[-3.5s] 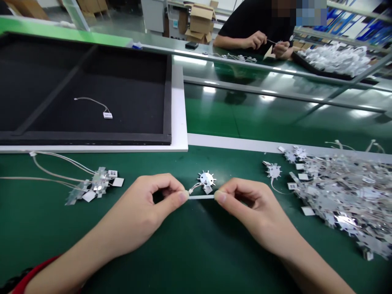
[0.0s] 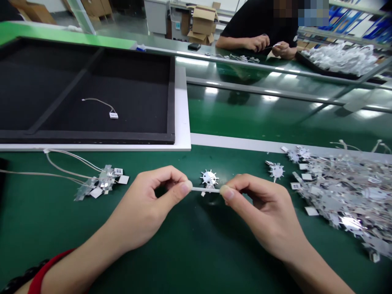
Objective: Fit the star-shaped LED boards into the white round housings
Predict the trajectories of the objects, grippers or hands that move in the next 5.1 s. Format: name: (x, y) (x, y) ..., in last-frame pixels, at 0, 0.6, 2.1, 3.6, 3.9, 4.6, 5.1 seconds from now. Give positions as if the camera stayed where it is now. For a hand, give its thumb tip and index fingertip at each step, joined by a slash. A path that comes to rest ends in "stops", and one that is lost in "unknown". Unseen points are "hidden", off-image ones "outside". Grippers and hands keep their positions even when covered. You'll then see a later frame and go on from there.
white rubber band: (206, 189) (206, 188) (209, 179) (215, 181) hidden hidden hidden
left hand: (190, 181)/(187, 197) (195, 183)/(193, 198) (204, 173)/(199, 187) unknown
right hand: (222, 189)/(225, 205) (215, 192)/(215, 204) (218, 174)/(221, 193) (287, 156)/(256, 179) (259, 164)/(258, 188) (213, 193)/(210, 192) (213, 190)/(212, 190)

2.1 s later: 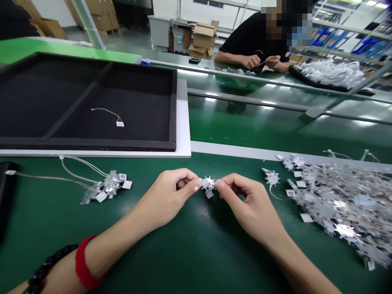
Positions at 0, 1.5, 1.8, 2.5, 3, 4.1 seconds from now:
right hand: (216, 180)/(219, 198) (278, 165)/(252, 185) (253, 171)/(253, 194) (211, 198)/(209, 198) (211, 196)/(211, 196) (215, 196)/(213, 202)

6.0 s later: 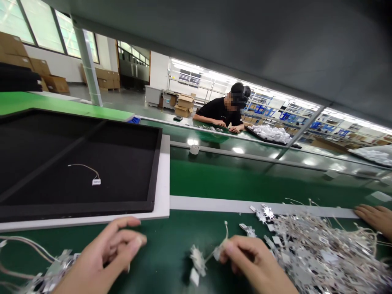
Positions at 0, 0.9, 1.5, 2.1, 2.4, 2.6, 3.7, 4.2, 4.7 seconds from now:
white rubber band: hidden hidden hidden hidden hidden hidden outside (246, 278) (227, 272)
star-shaped LED board with wire: (198, 261) outside outside outside outside outside outside stops
left hand: (137, 231)/(131, 226) (158, 258)/(152, 275) unknown
right hand: (224, 238)/(227, 265) outside/(221, 261) outside outside outside outside outside (244, 267)/(254, 282) outside

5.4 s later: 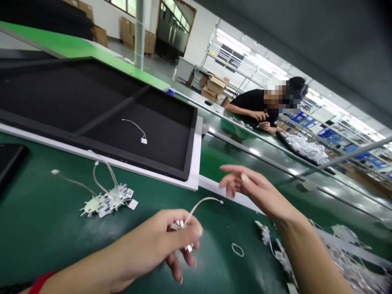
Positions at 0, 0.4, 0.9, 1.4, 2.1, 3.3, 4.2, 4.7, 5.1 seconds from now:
star-shaped LED board with wire: (183, 231) (181, 208) (183, 210) (182, 208) (181, 199) (188, 235) (199, 245) (198, 241) (200, 239)
white round housing: (205, 129) (205, 129) (213, 137) (195, 214) (195, 214) hidden hidden hidden hidden
left hand: (206, 225)/(199, 239) (177, 183)/(189, 201) (178, 183)/(192, 209) (186, 184)/(197, 191) (184, 179)/(193, 188) (195, 201)/(208, 231) (202, 254)/(208, 207) (203, 244)/(208, 204) (204, 241)/(205, 216)
right hand: (235, 173)/(215, 170) (201, 129)/(203, 127) (212, 130)/(212, 130) (219, 201)/(210, 189) (194, 204)/(189, 197) (219, 228)/(207, 214) (207, 228)/(195, 229) (209, 230)/(199, 220) (210, 234)/(199, 241)

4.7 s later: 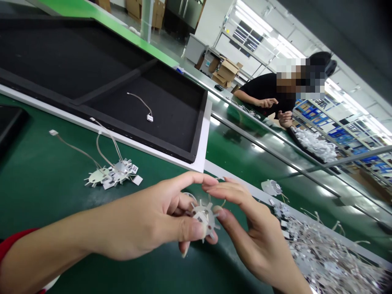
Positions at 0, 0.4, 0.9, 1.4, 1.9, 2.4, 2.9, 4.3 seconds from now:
star-shaped LED board with wire: (205, 219) (207, 217) (206, 216) (204, 214) (215, 191) (194, 204) (195, 201) (186, 204)
left hand: (214, 222)/(218, 184) (214, 218)/(214, 196) (217, 212)/(218, 201) (211, 209)/(216, 193) (196, 211)/(201, 182) (180, 221)/(199, 179) (185, 223)/(197, 180) (188, 215)/(194, 200)
right hand: (218, 209)/(208, 199) (219, 214)/(208, 218) (213, 213)/(211, 223) (207, 215)/(210, 231) (221, 191)/(225, 210) (200, 206)/(204, 219) (200, 200)/(200, 213) (192, 204)/(200, 219)

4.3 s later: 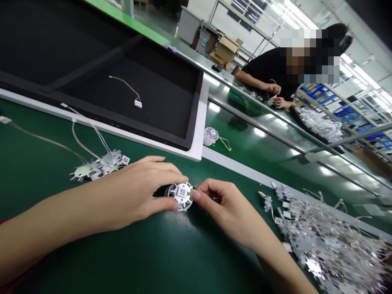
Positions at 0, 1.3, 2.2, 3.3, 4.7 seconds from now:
star-shaped LED board with wire: (182, 194) (182, 196) (182, 187) (185, 186) (192, 189)
white round housing: (180, 197) (181, 198) (182, 195) (185, 206) (189, 204)
left hand: (184, 204)/(190, 189) (181, 215)/(193, 187) (187, 209)/(195, 187) (186, 223)/(196, 181) (189, 223)/(201, 167)
right hand: (187, 193)/(198, 207) (196, 195)/(196, 205) (202, 193)/(196, 196) (196, 221)/(196, 187) (199, 217)/(196, 190)

